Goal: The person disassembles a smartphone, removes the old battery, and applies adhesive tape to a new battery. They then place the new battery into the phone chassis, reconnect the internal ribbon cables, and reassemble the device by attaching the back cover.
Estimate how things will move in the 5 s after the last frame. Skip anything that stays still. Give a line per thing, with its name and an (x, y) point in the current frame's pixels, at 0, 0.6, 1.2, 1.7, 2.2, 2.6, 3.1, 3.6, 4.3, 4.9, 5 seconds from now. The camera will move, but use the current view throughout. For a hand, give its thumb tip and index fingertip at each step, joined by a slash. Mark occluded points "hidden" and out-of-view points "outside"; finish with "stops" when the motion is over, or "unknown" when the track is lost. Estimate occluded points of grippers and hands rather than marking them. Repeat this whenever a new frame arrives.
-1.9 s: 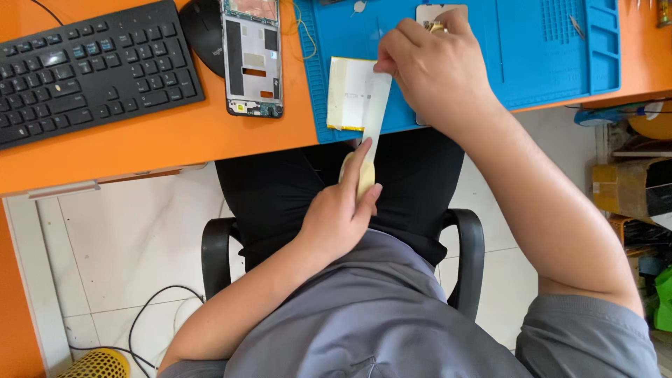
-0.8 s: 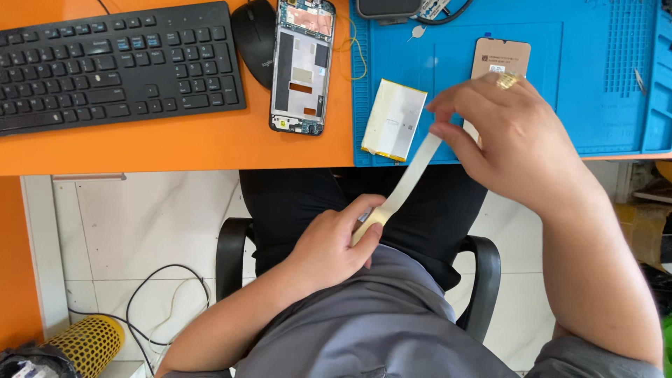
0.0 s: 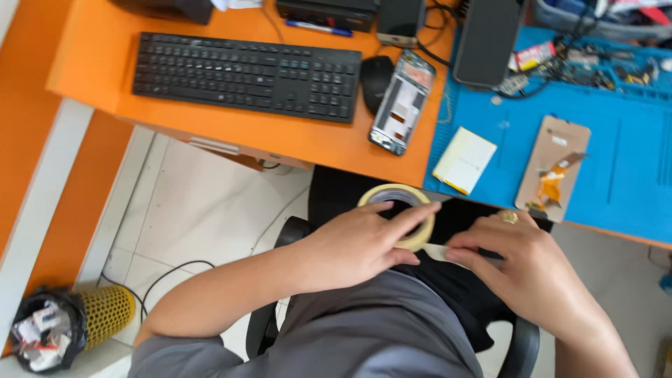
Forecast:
masking tape roll: (396, 213) (413, 239) (376, 150) (325, 139) (329, 132) stops
strip of masking tape: (435, 252) (449, 242) (394, 308) (502, 198) (491, 176) (500, 174) (499, 165) stops
left hand: (420, 268)/(441, 212) (447, 260)/(466, 198) (388, 176)/(377, 134) (341, 174)/(335, 157) (423, 194)/(422, 177) (481, 195)/(475, 203) (482, 195)/(475, 197) (478, 191)/(482, 193) (472, 182)/(476, 191) stops
right hand: (451, 261)/(449, 253) (463, 252)/(464, 247) (417, 304)/(409, 306) (517, 182)/(524, 186) (510, 160)/(513, 165) (518, 159)/(524, 162) (518, 148)/(522, 151) (516, 145)/(519, 146) stops

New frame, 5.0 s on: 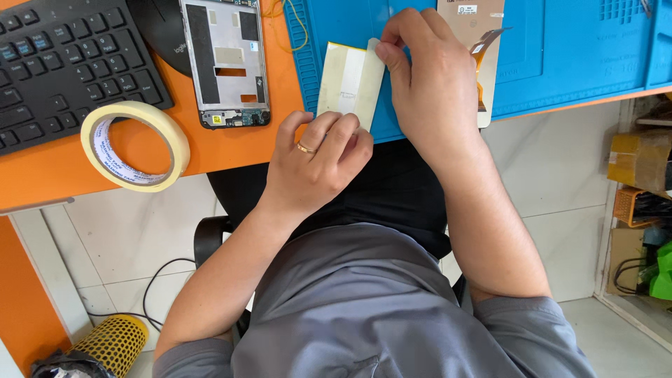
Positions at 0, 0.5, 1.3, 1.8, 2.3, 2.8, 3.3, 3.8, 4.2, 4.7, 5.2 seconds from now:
strip of masking tape: (370, 85) (367, 88) (372, 84) (371, 76) (391, 110) (392, 167) (392, 180) hidden hidden hidden hidden
white battery with yellow edges: (349, 87) (348, 90) (357, 85) (358, 76) (362, 113) (365, 165) (361, 183) (373, 217) (356, 216) (572, 57) (563, 56)
left hand: (349, 128)/(360, 141) (361, 156)/(350, 147) (373, 116)/(325, 63) (380, 112)/(318, 72) (383, 150)/(369, 108) (397, 183)/(374, 152) (391, 203)/(356, 176) (382, 232)/(360, 220) (386, 263)/(398, 226) (248, 71)/(216, 23) (434, 144)/(438, 68)
right hand: (385, 44)/(391, 48) (384, 46)/(390, 48) (392, 55)/(395, 56) (386, 43)/(392, 44) (410, 81)/(431, 64) (419, 138)/(422, 141) (418, 150)/(430, 147) (394, 222)/(386, 219) (386, 238)/(377, 213) (605, 81)/(602, 52) (488, 140)/(493, 103)

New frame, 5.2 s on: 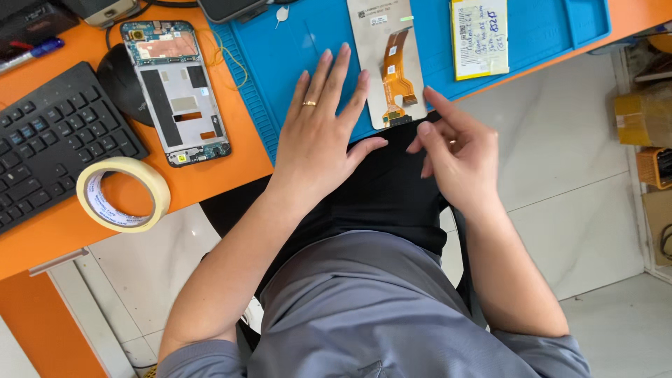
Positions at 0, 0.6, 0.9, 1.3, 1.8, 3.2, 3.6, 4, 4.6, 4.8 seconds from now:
phone screen panel with orange ribbon cable: (386, 58) (379, 105) (364, 98) (370, 86) (387, 86) (327, 136) (319, 138) (317, 141) (296, 147) (294, 158)
open phone chassis with circuit boards: (176, 92) (176, 92) (176, 92) (168, 82) (156, 64) (269, 148) (268, 141) (278, 144) (283, 157) (288, 163)
left hand: (387, 142)/(369, 74) (368, 164)/(357, 122) (366, 216)/(341, 132) (233, 108)/(132, 84) (217, 107)/(142, 37) (291, 200)/(272, 119) (281, 187)/(277, 121) (303, 192)/(269, 106) (306, 201)/(280, 124) (312, 202)/(281, 127)
right hand: (430, 128)/(429, 93) (408, 121)/(367, 103) (391, 129)/(352, 83) (386, 134)/(360, 68) (399, 155)/(375, 67) (331, 211)/(337, 102) (349, 214)/(344, 98) (341, 208)/(343, 83) (324, 218)/(319, 101) (319, 221)/(311, 112)

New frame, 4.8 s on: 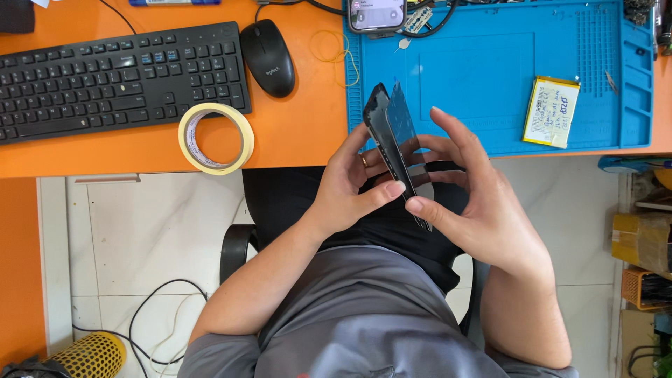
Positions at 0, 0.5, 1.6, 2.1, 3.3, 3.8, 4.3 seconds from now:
phone screen panel with orange ribbon cable: (408, 147) (376, 125) (320, 145) (329, 104) (274, 142) (268, 125) (235, 124)
open phone chassis with circuit boards: (391, 152) (368, 130) hidden hidden hidden hidden hidden
left hand: (402, 190)/(393, 123) (391, 184)/(386, 116) (309, 148)/(352, 140) (302, 103)/(341, 79) (232, 140)/(297, 105) (227, 121)/(295, 88) (195, 130)/(267, 81)
right hand: (409, 205)/(434, 116) (389, 201)/(389, 132) (344, 176)/(333, 150) (384, 167)/(388, 139) (365, 61)/(378, 11) (428, 169)/(390, 256) (438, 273)/(396, 324)

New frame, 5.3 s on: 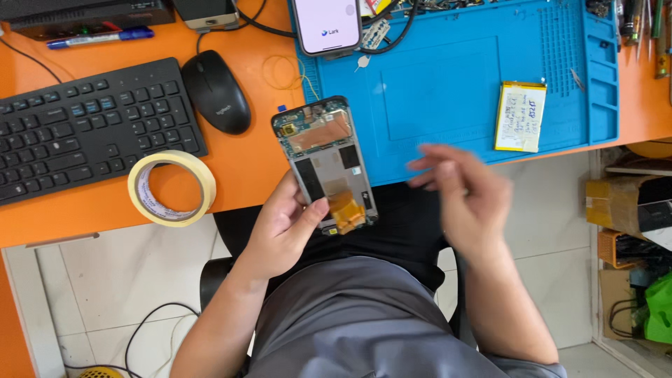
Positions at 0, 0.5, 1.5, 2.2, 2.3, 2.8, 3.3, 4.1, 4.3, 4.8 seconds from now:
white battery with yellow edges: (521, 118) (509, 111) (485, 112) stops
open phone chassis with circuit boards: (324, 165) (308, 152) (319, 148) (355, 187) (359, 191) (362, 193) (363, 193) (352, 202) (347, 208) (352, 210)
left hand: (326, 204)/(327, 158) (317, 192)/(318, 163) (327, 155)/(315, 153) (360, 197)/(355, 184) (363, 202)/(347, 204) (362, 204)/(346, 206) (360, 213)/(346, 212) (348, 214)/(340, 215) (351, 216)/(329, 224) (353, 218)/(332, 225)
right hand: (448, 165)/(424, 151) (490, 124)/(529, 95) (487, 112)/(491, 98) (377, 191)/(392, 142) (374, 190)/(388, 153) (375, 193)/(383, 163) (375, 198)/(385, 170) (371, 202)/(369, 178) (368, 208)/(361, 185) (372, 211)/(365, 186)

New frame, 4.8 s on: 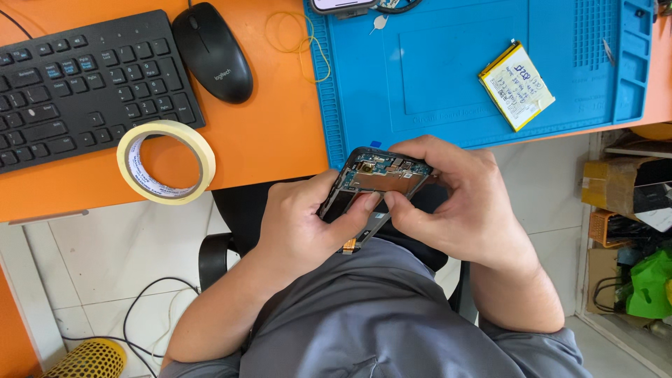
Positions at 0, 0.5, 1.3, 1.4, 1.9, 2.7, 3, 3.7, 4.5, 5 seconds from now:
open phone chassis with circuit boards: (371, 194) (381, 194) (382, 191) (382, 188) (380, 181) (342, 156) (347, 146) (349, 152) (350, 146) (348, 146)
left hand: (371, 202)/(348, 210) (382, 211)/(358, 211) (378, 207)/(366, 207) (376, 203)/(362, 207) (370, 193)/(356, 197) (334, 147)/(338, 166) (343, 152)/(347, 159) (343, 158)/(335, 167) (344, 154)/(330, 167) (343, 148)/(319, 167)
right hand: (394, 196)/(387, 168) (393, 194)/(394, 173) (390, 190)/(394, 172) (386, 189)/(391, 170) (385, 180)/(389, 162) (366, 39)/outside (375, 120)/(361, 76) (357, 148)/(358, 120) (358, 147)/(355, 124) (469, 79)/(492, 51)

